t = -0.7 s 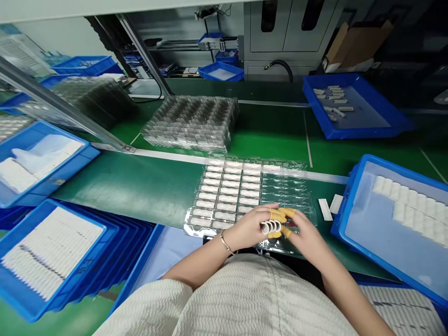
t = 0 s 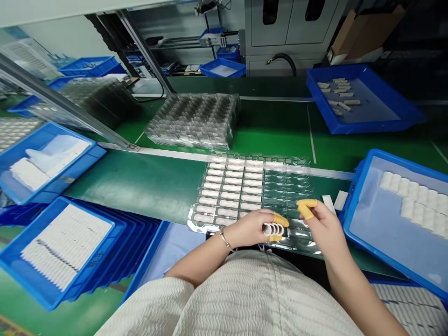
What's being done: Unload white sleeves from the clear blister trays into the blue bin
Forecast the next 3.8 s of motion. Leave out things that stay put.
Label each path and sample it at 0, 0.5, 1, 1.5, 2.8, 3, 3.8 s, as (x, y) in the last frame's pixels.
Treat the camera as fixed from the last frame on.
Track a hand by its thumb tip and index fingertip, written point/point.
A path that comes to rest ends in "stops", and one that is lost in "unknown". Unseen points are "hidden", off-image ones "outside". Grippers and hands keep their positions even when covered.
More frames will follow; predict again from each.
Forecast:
bunch of white sleeves: (274, 229) (275, 226) (281, 227) (281, 238) (259, 215) (259, 220) (236, 207)
left hand: (284, 241)/(290, 229) (284, 242)/(290, 226) (279, 235)/(282, 204) (289, 239)/(296, 246) (270, 224)/(270, 210) (271, 226)/(271, 214) (251, 212)/(249, 205)
right hand: (300, 208)/(297, 207) (278, 237)/(275, 218) (283, 222)/(278, 220) (280, 224)/(275, 224) (291, 220)/(289, 208) (292, 221)/(291, 207) (276, 216)/(275, 208)

